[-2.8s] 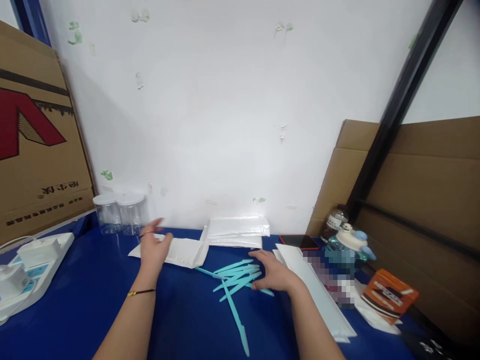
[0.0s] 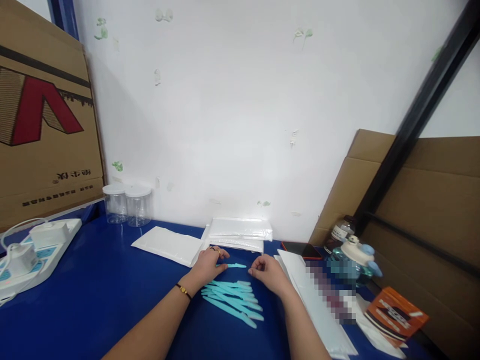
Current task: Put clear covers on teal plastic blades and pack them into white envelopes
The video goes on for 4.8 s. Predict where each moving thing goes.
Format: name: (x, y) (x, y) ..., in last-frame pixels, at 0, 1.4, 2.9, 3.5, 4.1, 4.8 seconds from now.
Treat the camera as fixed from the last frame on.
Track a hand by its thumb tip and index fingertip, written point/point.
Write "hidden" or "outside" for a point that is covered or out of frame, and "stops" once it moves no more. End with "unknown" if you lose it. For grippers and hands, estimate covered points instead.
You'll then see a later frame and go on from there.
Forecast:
left hand: (226, 267)/(228, 259) (229, 277)/(226, 277) (228, 271)/(225, 269) (233, 292)/(230, 289) (231, 287)/(229, 276) (226, 280)/(224, 272)
right hand: (251, 273)/(253, 273) (252, 281)/(254, 281) (264, 275)/(264, 274) (253, 295)/(254, 295) (254, 295)/(254, 287) (260, 287)/(262, 281)

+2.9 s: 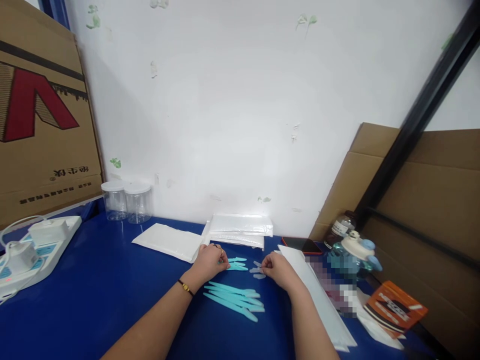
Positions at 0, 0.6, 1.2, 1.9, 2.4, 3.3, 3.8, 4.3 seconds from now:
teal plastic blade: hidden hidden hidden hidden (238, 304) (240, 294) (238, 284) (238, 284)
teal plastic blade: hidden hidden hidden (235, 297) (240, 291) (239, 281) hidden hidden
left hand: (229, 266)/(226, 265) (234, 287)/(231, 284) (232, 282)/(230, 272) (227, 276)/(225, 267) (232, 291)/(230, 289) (231, 294)/(229, 291) (230, 303)/(229, 290) (222, 301)/(224, 301)
right hand: (264, 270)/(264, 270) (253, 290)/(255, 290) (254, 289)/(255, 282) (261, 282)/(263, 276) (259, 300)/(256, 296) (260, 304)/(258, 299) (257, 298)/(259, 291) (252, 324)/(251, 311)

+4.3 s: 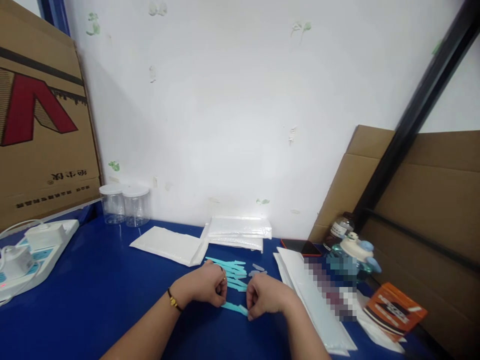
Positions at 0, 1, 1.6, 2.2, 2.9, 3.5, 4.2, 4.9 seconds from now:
teal plastic blade: (227, 261) (240, 262) (238, 258) (237, 254) (233, 253) (233, 253) (236, 257) (235, 261)
teal plastic blade: (233, 307) (227, 296) stops
clear plastic blade cover: hidden (256, 265) (255, 260) (252, 251) (250, 255) (249, 254) (243, 256) (241, 260)
left hand: (221, 305)/(222, 305) (232, 264)/(231, 263) (231, 265)/(231, 264) (231, 256)/(230, 255) (230, 255)/(229, 253) (231, 256)/(231, 254) (234, 257)/(235, 256) (227, 265)/(226, 266)
right hand: (250, 328)/(249, 315) (261, 266)/(260, 267) (259, 261)/(258, 262) (256, 248)/(254, 251) (254, 249)/(253, 255) (254, 248)/(253, 254) (258, 255)/(256, 259) (256, 274)/(255, 273)

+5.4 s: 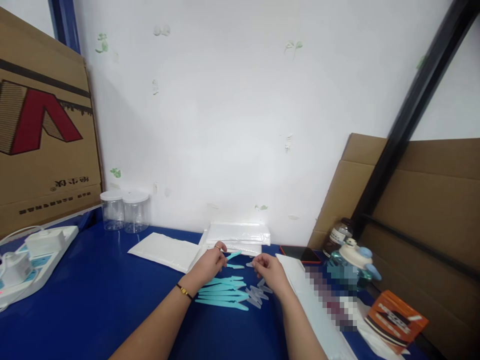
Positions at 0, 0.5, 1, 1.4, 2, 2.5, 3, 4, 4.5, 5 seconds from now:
teal plastic blade: hidden hidden hidden hidden (233, 280) (235, 283) (237, 267) (237, 267) (236, 269) (232, 275)
clear plastic blade cover: (251, 264) (252, 257) (242, 262) (238, 267) (239, 267) (239, 267) hidden hidden hidden hidden
clear plastic blade cover: hidden hidden hidden (262, 282) (256, 275) (256, 272) (251, 265) (248, 270) (244, 272) (238, 278)
left hand: (225, 257)/(229, 256) (229, 260)/(233, 260) (232, 262)/(232, 266) (223, 269)/(227, 263) (224, 278)/(225, 280) (227, 283)/(227, 284) (228, 270)/(228, 272) stops
right hand: (254, 262)/(254, 265) (256, 254)/(255, 257) (249, 258)/(247, 261) (270, 278)/(262, 276) (262, 278)/(260, 277) (256, 274)/(254, 270) (255, 270)/(256, 271) (254, 275)/(253, 273) (251, 278)/(248, 276) (270, 288)/(265, 286)

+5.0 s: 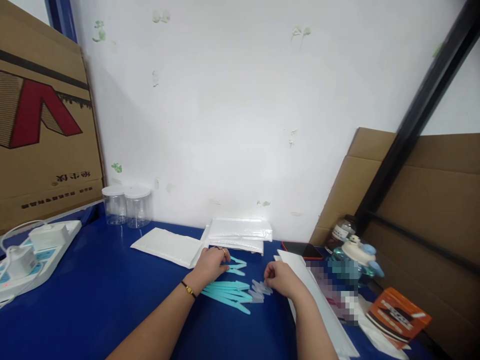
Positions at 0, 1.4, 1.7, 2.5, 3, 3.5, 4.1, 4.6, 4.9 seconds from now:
teal plastic blade: hidden (237, 274) (236, 256) (233, 255) (234, 258) (234, 265) hidden hidden hidden
teal plastic blade: hidden hidden hidden hidden hidden hidden (235, 277) (236, 267) (238, 268)
clear plastic blade cover: hidden (253, 261) (252, 258) (250, 261) (243, 259) (240, 267) hidden hidden hidden
clear plastic blade cover: hidden hidden hidden hidden hidden (255, 281) (254, 265) (249, 268) (244, 269)
left hand: (228, 267)/(228, 265) (230, 271)/(230, 274) (231, 255)/(230, 259) (230, 257)/(229, 257) (232, 260)/(230, 259) (228, 265)/(228, 261) (228, 276)/(229, 277) (228, 267)/(227, 268) (232, 268)/(231, 269)
right hand: (272, 284)/(267, 281) (255, 268)/(258, 265) (254, 264)/(258, 260) (253, 260)/(251, 258) (248, 260)/(247, 258) (257, 281)/(258, 279) (257, 269)/(255, 266) (252, 263)/(253, 267) (247, 265)/(247, 269)

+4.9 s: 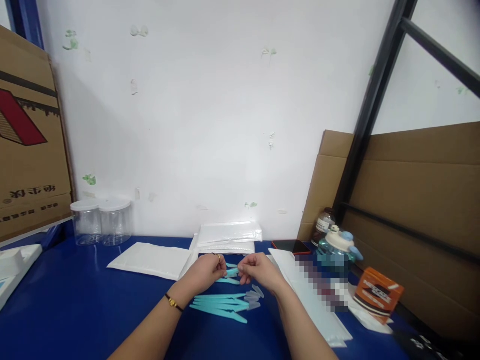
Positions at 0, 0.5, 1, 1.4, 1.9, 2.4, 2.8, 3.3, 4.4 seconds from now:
teal plastic blade: hidden hidden hidden hidden hidden (233, 300) (230, 270) stops
clear plastic blade cover: hidden (256, 287) (250, 279) (245, 279) (240, 278) hidden hidden hidden hidden
clear plastic blade cover: hidden hidden hidden hidden (254, 294) (250, 291) (251, 278) (248, 274) (245, 270)
left hand: (224, 272)/(224, 274) (224, 285)/(223, 278) (221, 280)/(223, 283) (222, 277)/(222, 279) (225, 277)/(225, 279) (224, 294)/(224, 288) (221, 277)/(222, 279) (226, 264)/(223, 268) (227, 270)/(222, 276)
right hand: (239, 266)/(240, 271) (261, 292)/(262, 290) (254, 281)/(252, 278) (249, 281)/(248, 278) (245, 278)/(243, 276) (257, 296)/(256, 292) (258, 281)/(255, 280) (253, 276)/(252, 274) (249, 269)/(249, 268)

